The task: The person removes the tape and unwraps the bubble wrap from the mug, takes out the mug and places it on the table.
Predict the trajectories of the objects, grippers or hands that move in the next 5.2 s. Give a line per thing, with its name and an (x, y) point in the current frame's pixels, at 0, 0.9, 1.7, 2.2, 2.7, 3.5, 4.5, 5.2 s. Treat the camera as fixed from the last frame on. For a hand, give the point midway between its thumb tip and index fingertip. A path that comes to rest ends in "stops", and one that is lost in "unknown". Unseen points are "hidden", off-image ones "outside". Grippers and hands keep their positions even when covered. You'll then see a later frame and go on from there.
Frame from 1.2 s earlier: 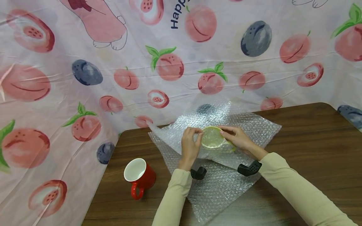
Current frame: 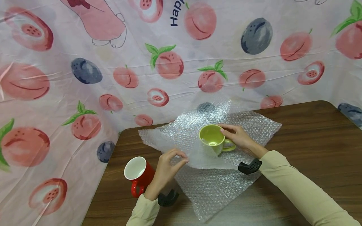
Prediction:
clear bubble wrap sheet: (196, 144) (195, 151) stops
left hand: (181, 159) (177, 190) (178, 204) (180, 208) (183, 201) (189, 161) (188, 150) (193, 143)

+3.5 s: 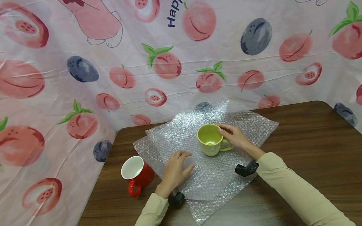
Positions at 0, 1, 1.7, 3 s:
left hand: (187, 160) (186, 150) (191, 142) unknown

